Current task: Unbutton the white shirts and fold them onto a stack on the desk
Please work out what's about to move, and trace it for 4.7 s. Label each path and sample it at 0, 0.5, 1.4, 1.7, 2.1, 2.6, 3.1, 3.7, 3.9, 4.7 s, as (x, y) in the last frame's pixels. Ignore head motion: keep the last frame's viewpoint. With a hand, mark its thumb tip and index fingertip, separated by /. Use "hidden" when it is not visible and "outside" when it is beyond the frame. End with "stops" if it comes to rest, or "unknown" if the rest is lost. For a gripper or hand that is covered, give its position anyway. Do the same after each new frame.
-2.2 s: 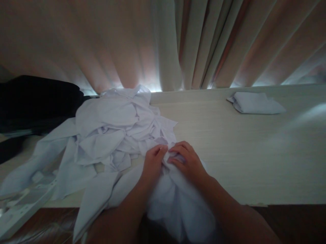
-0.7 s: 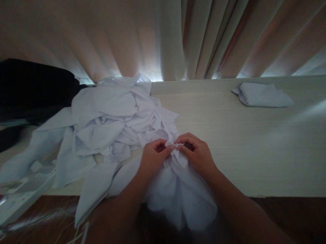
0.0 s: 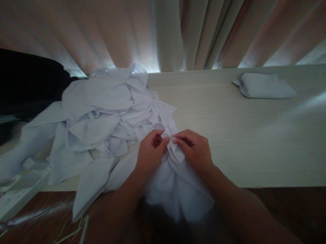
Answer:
white button-up shirt: (172, 179) (172, 179) (172, 178) (172, 180) (172, 180) (173, 180) (172, 181) (168, 167) (162, 168) (162, 178)
left hand: (170, 138)/(169, 137) (171, 142)/(174, 141) (172, 140)/(173, 146) (172, 141)/(171, 146) (172, 142)/(172, 143) (174, 144)/(176, 142) (173, 144)/(174, 145) (126, 136)/(128, 139) (104, 159)/(105, 152) (115, 154)/(115, 144)
right hand: (174, 140)/(173, 139) (174, 140)/(173, 140) (176, 142)/(175, 142) (177, 143)/(174, 144) (178, 143)/(174, 146) (180, 140)/(177, 143) (174, 143)/(175, 145) (208, 122)/(207, 117) (193, 136)/(188, 133) (153, 161)/(150, 155)

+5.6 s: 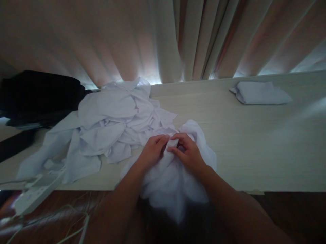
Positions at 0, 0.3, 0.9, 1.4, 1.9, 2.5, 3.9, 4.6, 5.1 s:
left hand: (171, 137)/(171, 146) (168, 139)/(171, 139) (162, 137)/(159, 134) (166, 141)/(163, 137) (168, 140)/(163, 138) (173, 145)/(169, 145) (171, 145)/(171, 144) (169, 149)/(172, 150) (170, 147)/(171, 149)
right hand: (169, 149)/(171, 138) (167, 150)/(169, 141) (171, 145)/(172, 141) (169, 150)/(169, 145) (171, 147)/(172, 144) (172, 149)/(174, 139) (175, 149)/(177, 147) (176, 149)/(179, 145) (176, 146)/(179, 146)

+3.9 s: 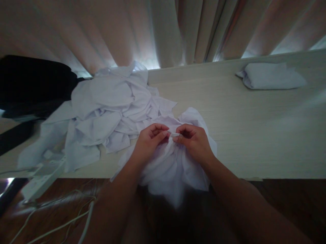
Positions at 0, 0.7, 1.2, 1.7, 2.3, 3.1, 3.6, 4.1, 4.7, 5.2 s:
white button-up shirt: (173, 161) (174, 163) (175, 163) (175, 163) (173, 164) (160, 161) (173, 170) (172, 172) hidden outside
left hand: (169, 133)/(169, 132) (167, 138)/(170, 139) (168, 136)/(170, 137) (167, 138)/(169, 139) (167, 133)/(166, 139) (115, 135)/(121, 137) (158, 158)/(156, 139) unknown
right hand: (174, 138)/(176, 135) (174, 138)/(177, 133) (174, 134)/(178, 134) (174, 136)/(178, 134) (175, 134)/(169, 134) (182, 132)/(189, 120) (204, 153)/(209, 146) (194, 148)/(191, 146) unknown

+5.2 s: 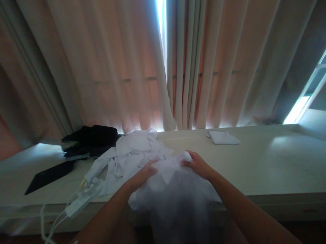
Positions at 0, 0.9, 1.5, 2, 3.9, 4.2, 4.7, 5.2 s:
white button-up shirt: (176, 193) (179, 191) (180, 189) (178, 186) (172, 168) (184, 179) (186, 180) (184, 178)
left hand: (157, 172)/(159, 163) (160, 165)/(161, 158) (158, 159)/(159, 163) (156, 156)/(157, 161) (155, 140)/(155, 141) (175, 161)/(175, 157) (173, 169)/(175, 165) unknown
right hand: (181, 164)/(182, 160) (190, 171)/(192, 168) (192, 160)/(188, 165) (190, 171)/(185, 165) (183, 136)/(183, 135) (202, 157)/(203, 155) (204, 157)/(206, 162) (204, 157)/(203, 158)

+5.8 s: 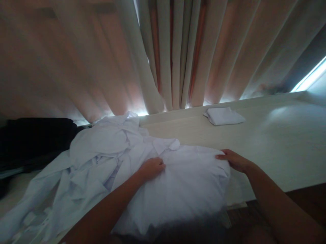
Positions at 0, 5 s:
left hand: (162, 170)/(162, 170) (148, 153)/(148, 150)
right hand: (216, 160)/(212, 160) (204, 169)/(200, 152)

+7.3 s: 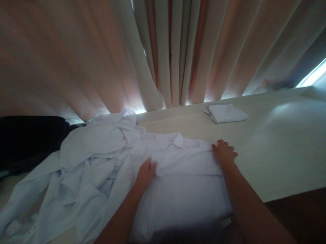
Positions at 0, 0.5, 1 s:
right hand: (214, 144)/(217, 144) (223, 139)/(226, 138) (190, 155)/(195, 147)

